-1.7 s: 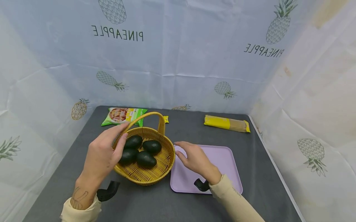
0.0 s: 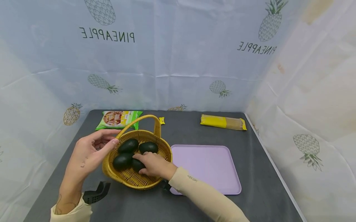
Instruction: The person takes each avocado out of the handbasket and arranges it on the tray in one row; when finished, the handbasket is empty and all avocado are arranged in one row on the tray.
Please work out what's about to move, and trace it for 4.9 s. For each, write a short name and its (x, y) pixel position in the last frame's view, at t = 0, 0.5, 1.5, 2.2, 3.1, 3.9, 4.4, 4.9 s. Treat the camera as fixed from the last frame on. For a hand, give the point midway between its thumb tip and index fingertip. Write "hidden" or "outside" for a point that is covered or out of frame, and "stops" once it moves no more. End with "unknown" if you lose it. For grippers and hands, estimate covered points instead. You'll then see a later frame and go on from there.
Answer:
dark green avocado: (140, 164) (139, 164) (139, 168) (145, 161) (164, 149) (182, 149) (182, 158) (179, 164)
right hand: (134, 167) (133, 169) (133, 174) (138, 165) (162, 148) (180, 146) (180, 155) (176, 160)

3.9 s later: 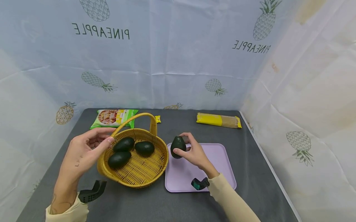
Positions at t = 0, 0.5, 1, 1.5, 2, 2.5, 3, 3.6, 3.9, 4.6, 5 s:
dark green avocado: (178, 147) (178, 156) (175, 162) stops
right hand: (176, 145) (176, 153) (172, 158) (171, 160) (171, 158) (173, 156) (170, 146) (146, 140) (139, 143) (138, 149) (138, 148)

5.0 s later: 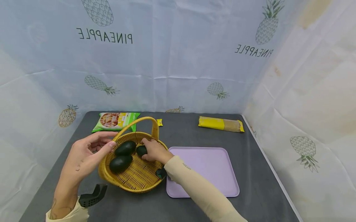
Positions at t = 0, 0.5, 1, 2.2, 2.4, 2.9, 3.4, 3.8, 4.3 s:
dark green avocado: (143, 151) (144, 151) (144, 152) (150, 148) (154, 146) (169, 144) (186, 148) (190, 154) (190, 161)
right hand: (139, 152) (140, 153) (140, 155) (145, 149) (149, 147) (166, 144) (183, 147) (188, 153) (187, 160)

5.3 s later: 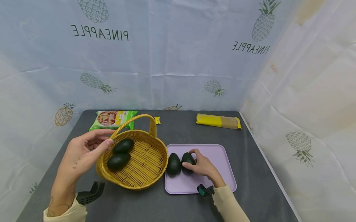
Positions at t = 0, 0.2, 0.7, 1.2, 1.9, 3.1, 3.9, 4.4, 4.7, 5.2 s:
dark green avocado: (118, 162) (118, 162) (118, 162) (118, 162) (118, 162) (118, 162) (118, 164) (118, 166) (120, 169) (119, 170)
right hand: (186, 161) (187, 160) (188, 159) (187, 152) (155, 142) (118, 159) (115, 164) (114, 166) (113, 170) (112, 172)

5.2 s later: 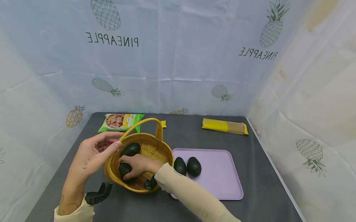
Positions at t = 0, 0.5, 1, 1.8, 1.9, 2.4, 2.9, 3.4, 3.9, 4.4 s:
dark green avocado: (126, 171) (128, 171) (139, 164) (160, 155) (163, 154) (180, 151) (198, 153) (209, 159) (209, 165) (208, 166)
right hand: (119, 173) (121, 174) (132, 166) (153, 154) (156, 153) (175, 149) (196, 150) (208, 156) (208, 162) (206, 164)

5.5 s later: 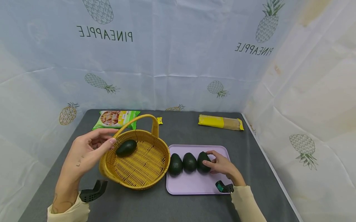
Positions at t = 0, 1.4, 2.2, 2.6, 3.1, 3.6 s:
right hand: (205, 160) (205, 160) (185, 143) (157, 143) (134, 146) (120, 149)

